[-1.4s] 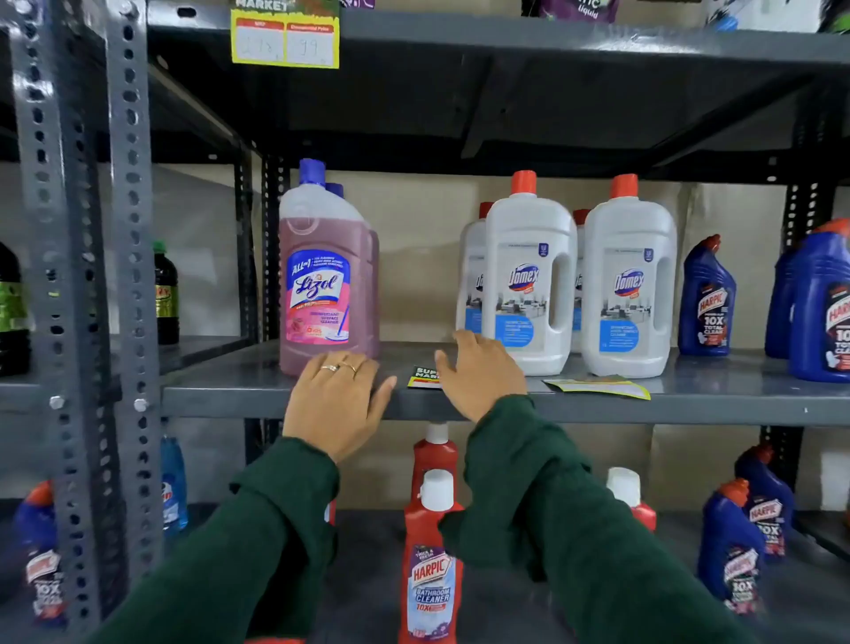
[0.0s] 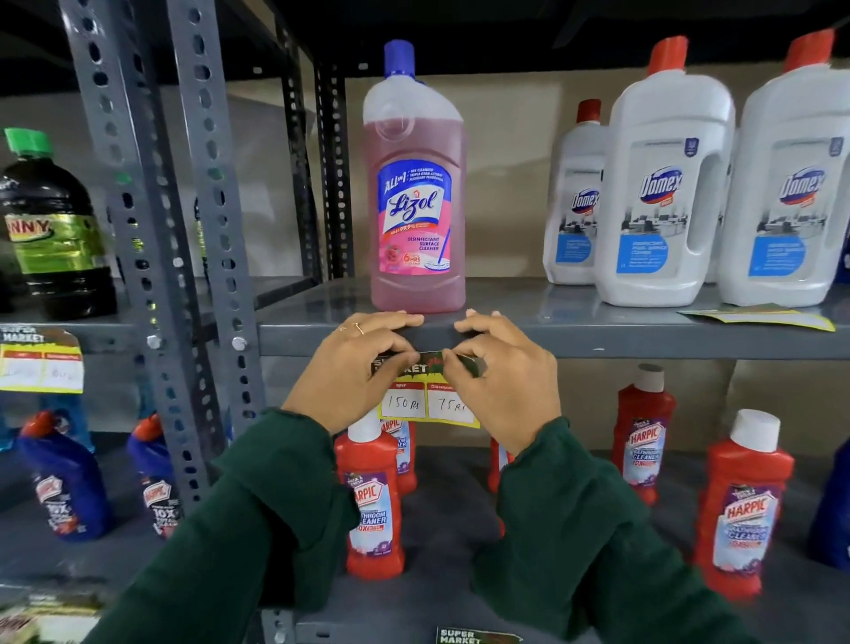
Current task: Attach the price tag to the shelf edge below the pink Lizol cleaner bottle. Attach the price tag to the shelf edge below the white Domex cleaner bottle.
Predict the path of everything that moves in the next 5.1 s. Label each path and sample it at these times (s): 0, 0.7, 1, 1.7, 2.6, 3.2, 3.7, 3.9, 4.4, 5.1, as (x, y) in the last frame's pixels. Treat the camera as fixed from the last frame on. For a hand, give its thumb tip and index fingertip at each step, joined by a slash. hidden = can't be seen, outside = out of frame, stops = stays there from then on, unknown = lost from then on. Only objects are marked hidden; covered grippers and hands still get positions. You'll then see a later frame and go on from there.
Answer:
yellow price tag marked 150/75: (428, 390) (429, 363) stops
yellow price tag marked 200/160: (760, 317) (760, 317) (760, 317) (760, 317) (710, 319) (768, 358) (756, 382) (750, 389) (739, 362) (735, 362)
left hand: (411, 356)/(411, 358) (408, 331)/(403, 332) (410, 328)/(404, 321) (401, 316)/(408, 311) (663, 326)/(638, 323) (731, 329)/(732, 322) (737, 343)/(731, 353) (731, 347)/(724, 357) (719, 322)/(717, 328) (716, 309)/(685, 323)
right hand: (450, 357)/(454, 363) (457, 329)/(459, 334) (456, 331)/(462, 326) (466, 323)/(479, 319) (743, 296)/(750, 299) (782, 338)/(788, 326) (778, 350)/(775, 349) (768, 349)/(774, 355) (772, 322)/(772, 331) (785, 317)/(795, 321)

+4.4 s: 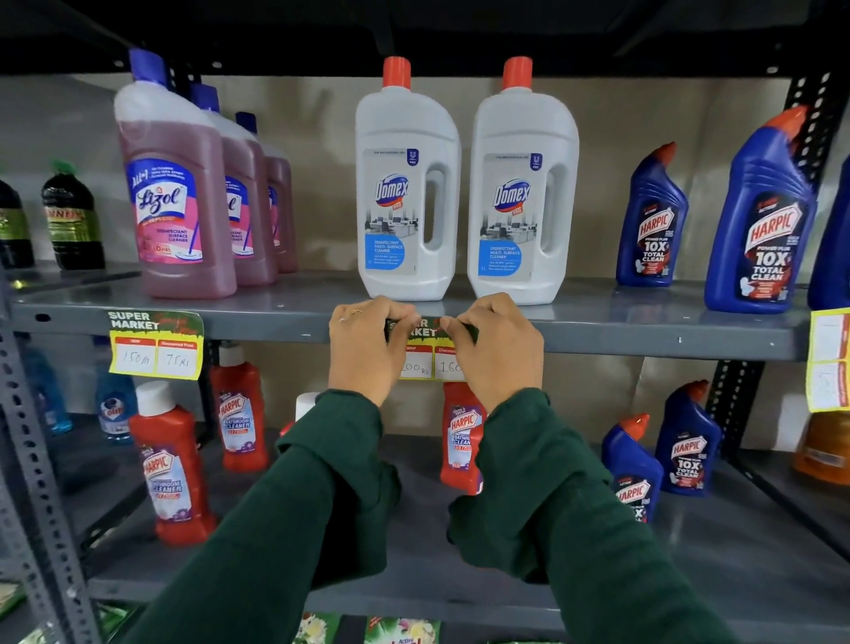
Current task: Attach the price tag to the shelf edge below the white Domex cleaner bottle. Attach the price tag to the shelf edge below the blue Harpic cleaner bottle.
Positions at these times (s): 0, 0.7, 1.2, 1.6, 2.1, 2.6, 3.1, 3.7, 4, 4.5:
yellow price tag marked 120/100: (831, 360) (831, 360) (831, 360) (831, 360) (819, 354) (840, 382) (825, 388) (825, 365) stops
left hand: (411, 314)/(411, 319) (401, 303)/(398, 315) (373, 280)/(376, 245) (679, 316)/(677, 294) (735, 335)/(733, 316) (827, 348)/(817, 354) (805, 344)/(797, 352) (812, 330)/(799, 315) (826, 325)/(797, 308) (769, 341)/(786, 319)
right hand: (450, 316)/(463, 324) (466, 312)/(473, 316) (515, 327)/(498, 281) (781, 339)/(793, 289) outside outside outside (848, 334)/outside outside outside

